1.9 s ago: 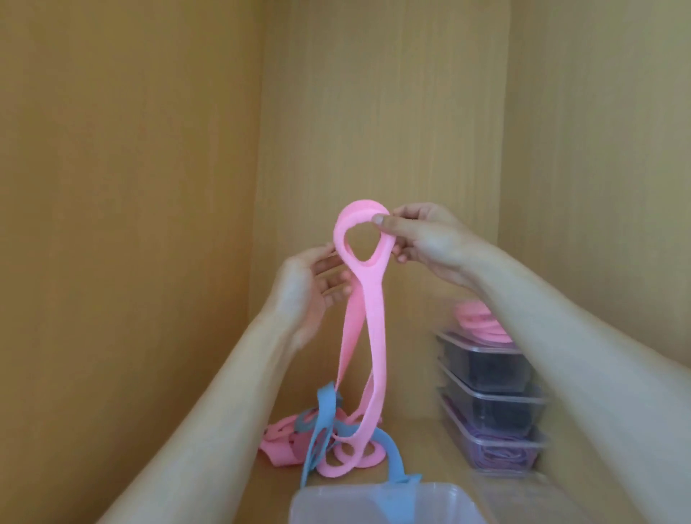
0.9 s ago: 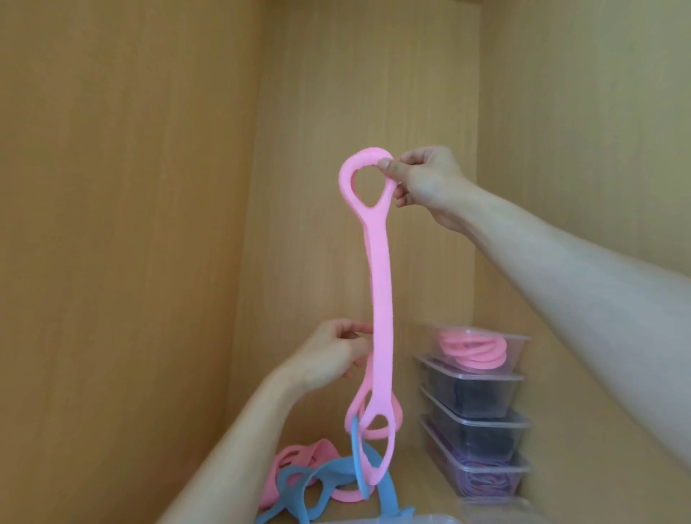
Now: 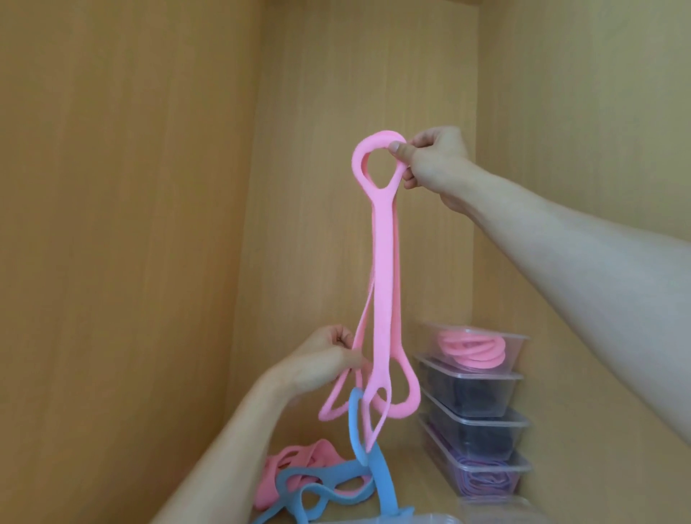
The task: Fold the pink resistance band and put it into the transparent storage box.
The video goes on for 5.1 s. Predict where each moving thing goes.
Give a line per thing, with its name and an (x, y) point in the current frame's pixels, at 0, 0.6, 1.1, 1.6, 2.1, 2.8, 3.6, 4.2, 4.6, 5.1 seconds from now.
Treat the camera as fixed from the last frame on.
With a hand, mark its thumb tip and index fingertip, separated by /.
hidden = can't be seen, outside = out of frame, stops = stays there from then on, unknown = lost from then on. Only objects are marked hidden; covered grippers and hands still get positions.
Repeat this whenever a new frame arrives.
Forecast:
bunch of pink resistance bands: (382, 290) (392, 288) (384, 260) (389, 272) (402, 272) (400, 271) (373, 252) (367, 259) (383, 254) (368, 253)
blue resistance band: (378, 465) (386, 456) (368, 431) (363, 435) (378, 468) stops
left hand: (359, 367)/(358, 355) (377, 402)/(372, 363) (334, 369)/(354, 349) (324, 370)/(348, 344) (360, 348)/(353, 353) (383, 358)/(393, 361) (325, 318)/(332, 305) (315, 330)/(316, 336) (358, 344)/(363, 345) (322, 331)/(331, 338)
right hand: (391, 144)/(404, 154) (401, 145)/(414, 153) (410, 122)/(421, 133) (414, 131)/(424, 145) (415, 134)/(424, 147) (405, 115)/(410, 132) (428, 114)/(433, 129) (412, 105)/(416, 121) (401, 105)/(409, 120) (401, 110)/(407, 127)

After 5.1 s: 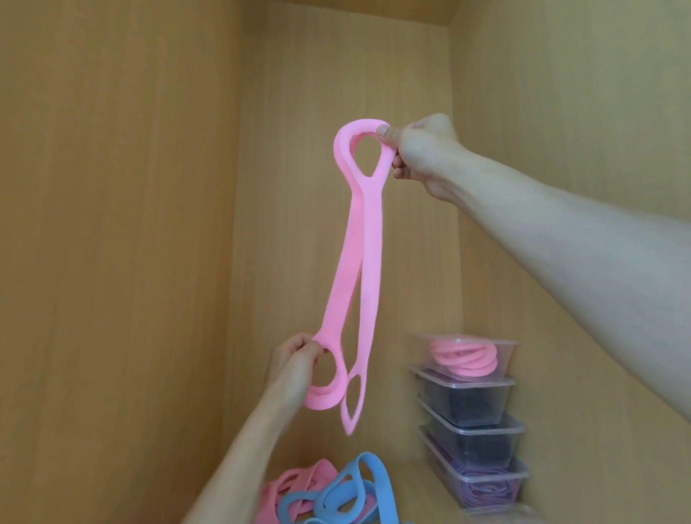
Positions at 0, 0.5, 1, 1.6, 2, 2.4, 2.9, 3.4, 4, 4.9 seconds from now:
bunch of pink resistance bands: (356, 270) (367, 267) (389, 271) (393, 274) (381, 284) (391, 340) (356, 389) (347, 399) (341, 403) (386, 408)
left hand: (316, 351)/(324, 357) (347, 322)/(384, 349) (384, 389)/(401, 365) (356, 376)/(356, 362) (297, 318)/(304, 319) (296, 320)/(292, 334) (328, 326)/(330, 324) (340, 341)/(352, 348) (346, 377)/(340, 349) (373, 369)/(366, 348)
right hand: (379, 131)/(385, 147) (373, 122)/(377, 138) (396, 128)/(407, 139) (444, 146)/(455, 155) (464, 195)/(473, 209) (443, 227)/(447, 244) (367, 314)/(379, 324) (337, 356)/(352, 362) (360, 363)/(363, 348) (373, 366)/(376, 351)

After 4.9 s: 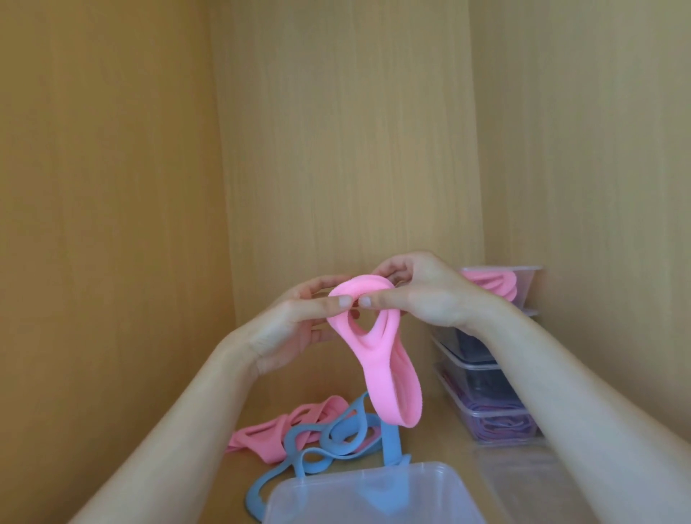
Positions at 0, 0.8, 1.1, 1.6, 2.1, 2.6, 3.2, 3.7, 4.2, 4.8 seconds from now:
bunch of pink resistance bands: (376, 346) (357, 322) (354, 302) (359, 290) (347, 332) (367, 408) (367, 507) outside outside outside
left hand: (353, 305)/(357, 286) (367, 355)/(364, 356) (354, 342)/(352, 337) (346, 337)/(349, 317) (338, 324)/(354, 342) (346, 419)/(339, 384) outside/(348, 486) outside outside outside
right hand: (358, 304)/(366, 288) (360, 278)/(366, 271) (357, 268)/(369, 274) (371, 260)/(378, 279) (353, 300)/(350, 316) (389, 391)/(388, 418) (386, 501)/(367, 478) outside/(388, 503) outside (527, 509)/outside

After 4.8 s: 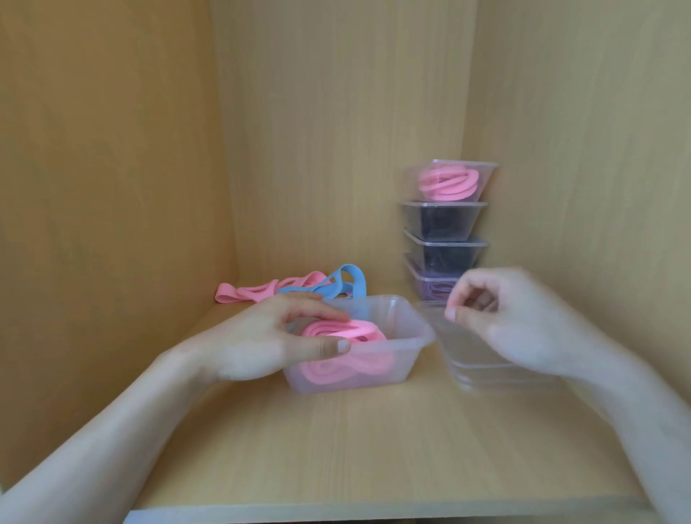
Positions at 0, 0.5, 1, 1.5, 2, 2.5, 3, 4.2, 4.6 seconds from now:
bunch of pink resistance bands: (345, 351) (351, 351) (358, 345) (356, 340) stops
transparent box lid: (484, 344) (469, 335) (459, 297) (403, 237) (370, 280) (368, 298) (363, 307) (358, 317) (357, 320)
left hand: (349, 348)/(355, 321) (353, 347)/(363, 323) (344, 346)/(356, 328) (335, 311)/(355, 316) (343, 318)/(348, 302) (309, 270)/(325, 285) (301, 290)/(293, 303) (340, 328)/(337, 288) (381, 309)/(372, 294)
right hand: (442, 311)/(449, 317) (452, 358)/(466, 364) (475, 298)/(476, 311) (461, 208)/(453, 220) (436, 269)/(415, 265) (410, 269)/(395, 275) (399, 277)/(388, 283) (401, 291)/(371, 303) (381, 289)/(371, 297)

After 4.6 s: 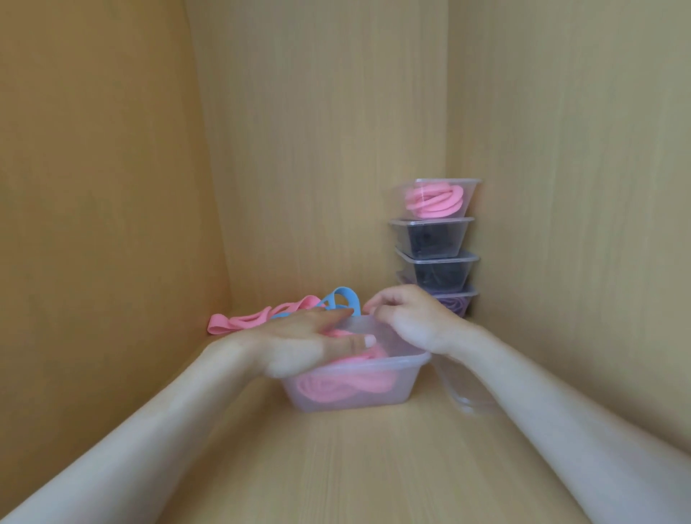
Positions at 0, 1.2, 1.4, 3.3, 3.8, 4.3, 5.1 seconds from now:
bunch of pink resistance bands: (345, 370) (340, 350) (343, 351) (347, 334) (349, 320) (325, 284) (393, 141)
transparent storage box: (354, 367) (350, 354) (353, 354) (350, 333) (349, 319) (334, 281) (403, 139)
transparent box lid: (354, 341) (354, 330) (358, 328) (352, 308) (351, 295) (334, 253) (405, 114)
left hand: (372, 332)/(365, 317) (320, 287)/(332, 299) (324, 323)/(335, 288) unknown
right hand: (373, 311)/(363, 320) (338, 344)/(349, 310) (345, 348)/(354, 310) (356, 336)/(362, 300) (354, 323)/(358, 282) (352, 313)/(363, 239) (391, 168)/(418, 114)

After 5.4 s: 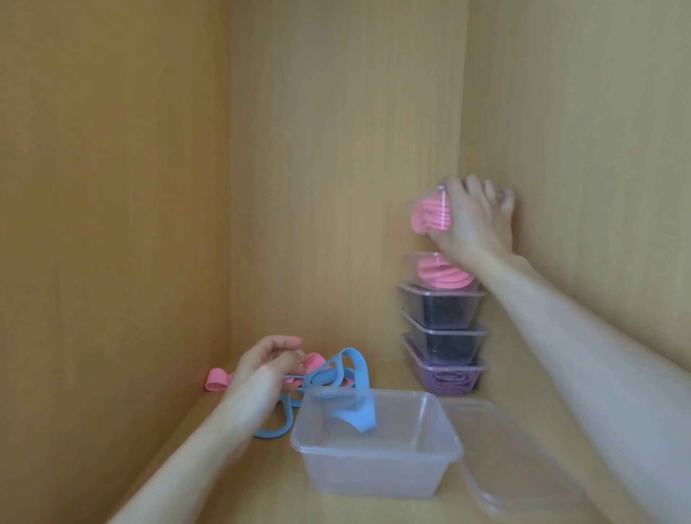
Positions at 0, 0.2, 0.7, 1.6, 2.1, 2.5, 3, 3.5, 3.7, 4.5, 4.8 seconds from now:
bunch of pink resistance bands: (434, 213) (435, 227) (428, 237) (444, 238) stops
transparent storage box: (447, 214) (449, 227) (444, 235) (451, 234) stops
transparent box lid: (447, 191) (446, 206) (441, 220) (453, 219) stops
blue resistance band: (356, 387) (356, 387) (356, 387) (364, 385) (364, 385) (361, 393) (368, 397) stops
blue resistance band: (292, 403) (292, 403) (292, 403) (292, 403) (292, 403) (292, 403) (292, 403) (304, 386) (291, 416) stops
pink resistance band: (220, 379) (220, 379) (220, 379) (220, 379) (220, 379) (260, 378) (270, 369) (274, 355) (273, 353) (302, 325) (291, 347)
pink resistance band: (312, 364) (312, 364) (312, 364) (312, 364) (312, 364) (312, 364) (312, 364) (312, 364) (321, 370) (324, 342) (332, 337)
left hand: (296, 357)/(303, 347) (298, 363)/(306, 355) (301, 370)/(312, 364) (282, 384)/(297, 378) (239, 363)/(251, 353) (235, 386)/(242, 363) (265, 345)/(276, 341) (264, 323)/(275, 317) (261, 317)/(272, 312) (286, 286)/(281, 290) (286, 311)/(290, 314)
right hand: (428, 229)/(445, 189) (429, 239)/(441, 202) (430, 222)/(436, 206) (345, 348)/(338, 355) (348, 345)/(329, 346) (355, 375)/(344, 366) (354, 354)/(348, 368) (358, 361)/(348, 378) (363, 365)/(343, 382) (357, 299)/(348, 310) (358, 283)/(350, 290)

